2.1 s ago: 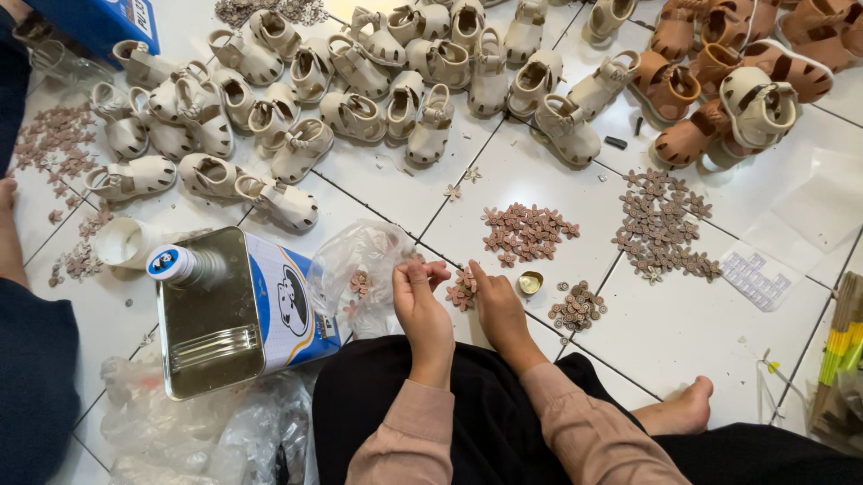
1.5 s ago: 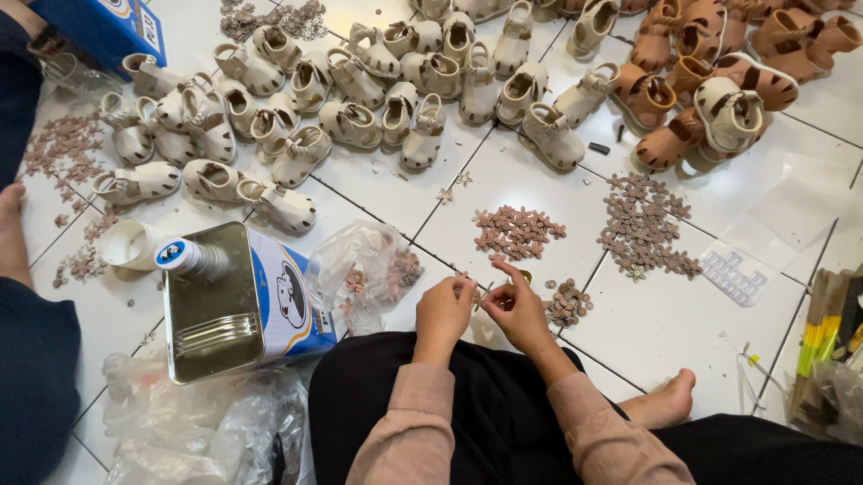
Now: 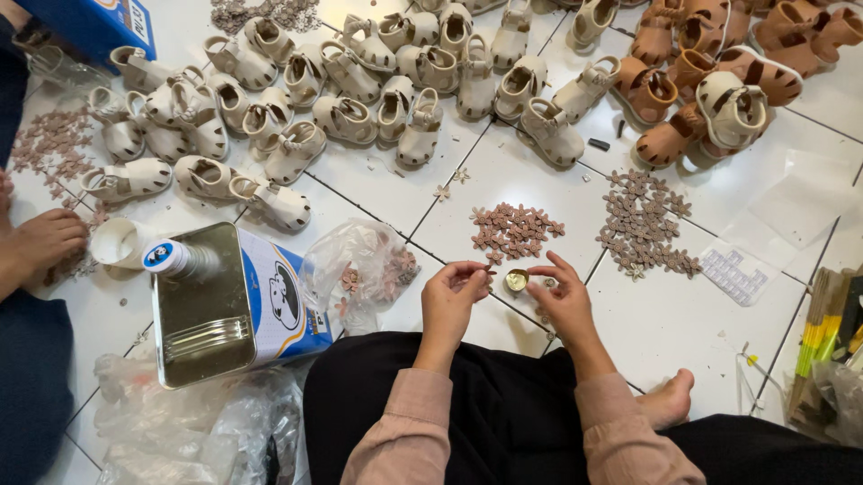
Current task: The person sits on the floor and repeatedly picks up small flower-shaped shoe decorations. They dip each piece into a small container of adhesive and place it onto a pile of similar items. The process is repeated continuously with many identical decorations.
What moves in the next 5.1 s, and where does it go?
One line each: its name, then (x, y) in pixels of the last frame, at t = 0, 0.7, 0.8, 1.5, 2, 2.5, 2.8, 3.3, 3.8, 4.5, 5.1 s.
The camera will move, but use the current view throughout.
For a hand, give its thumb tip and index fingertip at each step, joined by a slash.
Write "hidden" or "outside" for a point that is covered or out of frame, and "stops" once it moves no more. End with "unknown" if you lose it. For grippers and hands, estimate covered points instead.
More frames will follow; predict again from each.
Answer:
pink flower decoration: (488, 271) (497, 276) (498, 276) (511, 278) (506, 279) (510, 276) (507, 276) (506, 275) (506, 278) stops
left hand: (482, 272)/(485, 267) (489, 276)/(493, 265) (490, 276)/(492, 266) (500, 279)/(497, 259) (499, 277)/(493, 254) (497, 277)/(491, 255) (497, 277)/(492, 253) (497, 278)/(490, 252) (496, 280)/(490, 258) (495, 281)/(486, 260) (503, 285)/(493, 262)
right hand: (524, 283)/(524, 267) (505, 286)/(512, 270) (506, 287)/(513, 275) (561, 291)/(543, 271) (527, 298)/(513, 274) (536, 297)/(519, 270) (529, 307)/(510, 277) (528, 304)/(505, 278) (530, 307)/(510, 280) (592, 276)/(596, 241) (559, 278)/(576, 238)

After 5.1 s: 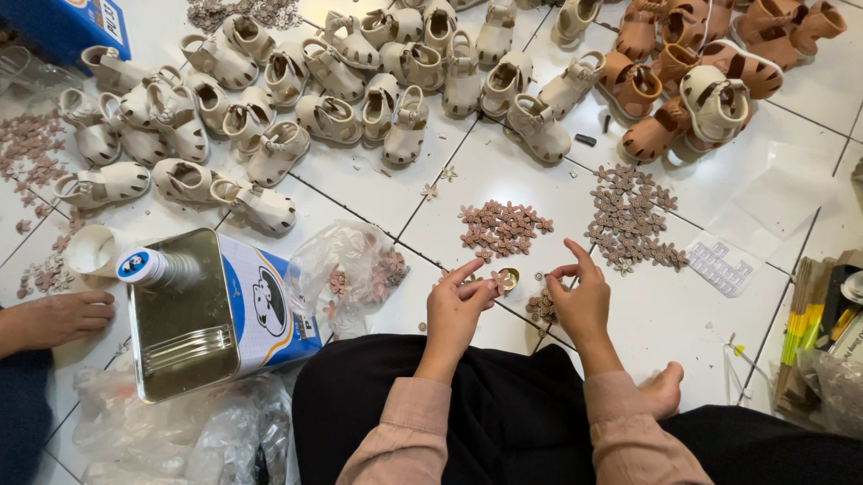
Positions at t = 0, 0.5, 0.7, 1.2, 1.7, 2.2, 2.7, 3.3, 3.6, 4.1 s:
pink flower decoration: hidden hidden hidden hidden hidden hidden (467, 291) (467, 291) (467, 291) (486, 291)
left hand: (492, 283)/(482, 260) (494, 284)/(486, 260) (494, 283)/(486, 258) (484, 280)/(482, 256) (493, 280)/(476, 253) (509, 295)/(489, 256) (466, 272)/(457, 256) (434, 264)/(448, 261) (446, 269)/(447, 259) (472, 282)/(463, 267)
right hand: (548, 274)/(564, 234) (508, 287)/(520, 258) (505, 289)/(514, 258) (533, 291)/(529, 258) (563, 282)/(562, 249) (515, 287)/(520, 255) (569, 270)/(585, 247) (476, 289)/(467, 256) (481, 294)/(468, 259) (491, 296)/(519, 248)

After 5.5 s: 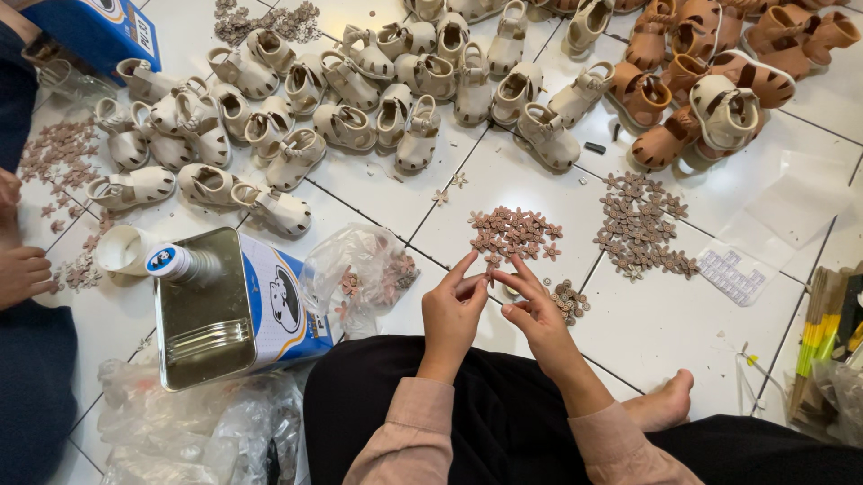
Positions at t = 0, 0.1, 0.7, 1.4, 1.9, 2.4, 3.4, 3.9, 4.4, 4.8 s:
pink flower decoration: (488, 276) (487, 276) (484, 275) (489, 280) (488, 280) (487, 280) (504, 286) stops
tiny round grey disc: (546, 282) (546, 282) (546, 282) (546, 282) (546, 282) (546, 282) (546, 282) (542, 277) (512, 285) (505, 287)
left hand: (485, 279)/(475, 250) (483, 280)/(474, 251) (476, 278)/(469, 259) (483, 281)/(470, 256) (484, 283)/(469, 255) (483, 285)/(469, 255) (493, 291)/(483, 264) stops
right hand: (506, 309)/(495, 276) (503, 311)/(493, 273) (508, 322)/(485, 276) (524, 315)/(493, 285) (523, 314)/(489, 282) (520, 312)/(487, 282) (582, 281)/(585, 253) (542, 275)/(561, 239) (515, 291)/(529, 264) (511, 293)/(523, 264)

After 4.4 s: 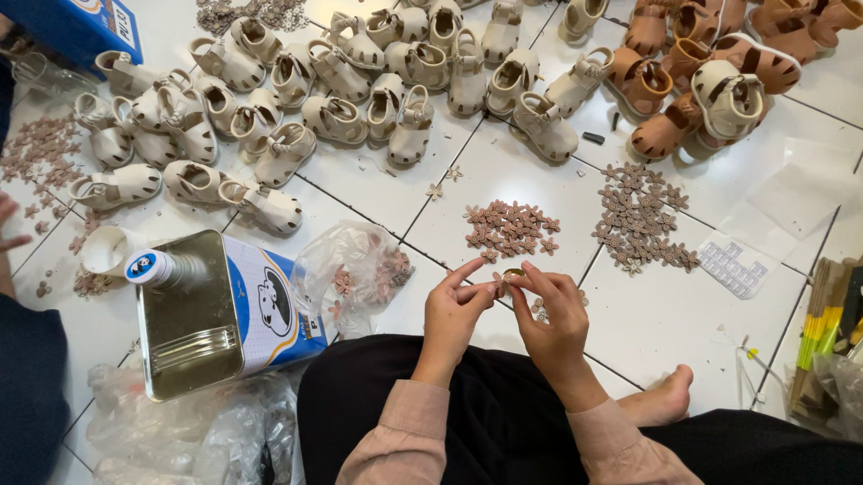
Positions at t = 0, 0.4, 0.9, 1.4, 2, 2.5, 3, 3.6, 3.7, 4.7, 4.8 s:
pink flower decoration: hidden hidden hidden hidden hidden hidden hidden (463, 305) (466, 302) (481, 291) (482, 293)
left hand: (493, 287)/(483, 259) (493, 287)/(483, 259) (483, 281)/(479, 255) (493, 284)/(472, 252) (502, 291)/(479, 252) (461, 272)/(447, 250) (430, 265)/(437, 250) (441, 263)/(449, 253) (453, 271)/(451, 261) (480, 284)/(477, 275) (482, 286)/(478, 275)
right hand: (511, 287)/(525, 260) (507, 290)/(519, 261) (548, 287)/(549, 256) (560, 282)/(553, 252) (522, 289)/(524, 259) (564, 273)/(578, 254) (519, 281)/(521, 257) (477, 309)/(475, 268) (481, 306)/(484, 265) (502, 286)/(509, 268) (501, 287)/(508, 268)

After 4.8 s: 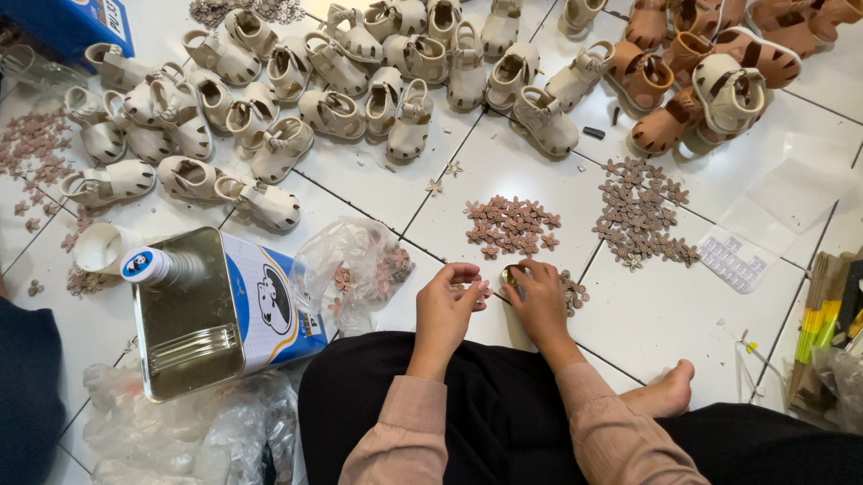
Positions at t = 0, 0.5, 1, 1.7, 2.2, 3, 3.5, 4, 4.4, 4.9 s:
pink flower decoration: (483, 288) (479, 289) (484, 284) (491, 278) (483, 272) stops
left hand: (483, 282)/(478, 270) (478, 284)/(477, 280) (479, 278)/(480, 274) (485, 276)/(487, 261) (477, 271)/(479, 256) (477, 273)/(477, 257) (475, 273)/(477, 257) (473, 274)/(477, 259) (471, 275)/(477, 260) (465, 272)/(471, 259)
right hand: (501, 282)/(509, 264) (501, 281)/(506, 270) (540, 281)/(533, 261) (512, 307)/(496, 279) (505, 308)/(486, 274) (510, 306)/(483, 276) (509, 307)/(481, 279) (512, 305)/(488, 277) (508, 305)/(481, 277) (515, 304)/(490, 275)

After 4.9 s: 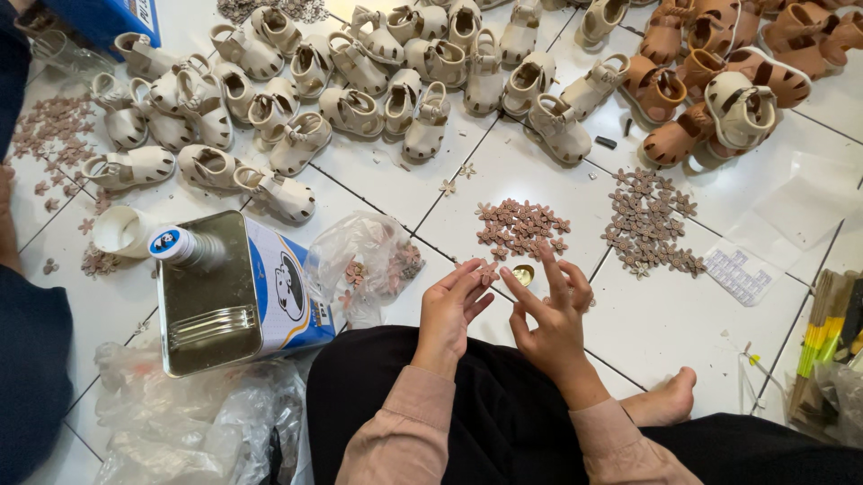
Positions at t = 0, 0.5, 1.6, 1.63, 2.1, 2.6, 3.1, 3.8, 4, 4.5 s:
pink flower decoration: (488, 273) (490, 274) (508, 284) (509, 285) (509, 284) (504, 281) (500, 282) (495, 277) (497, 280) (511, 287)
left hand: (473, 274)/(479, 261) (480, 277)/(472, 256) (497, 284)/(491, 264) (498, 284)/(491, 263) (497, 284)/(492, 262) (498, 281)/(486, 257) (495, 281)/(480, 257) (492, 278)/(474, 253) (496, 281)/(477, 256) (509, 292)/(482, 253)
right hand: (522, 306)/(500, 276) (586, 278)/(597, 240) (528, 286)/(559, 255) (526, 286)/(555, 257) (513, 290)/(526, 268) (562, 283)/(573, 258) (561, 284)/(566, 259) (557, 284)/(561, 258) (558, 284)/(561, 259) (520, 288)/(525, 261)

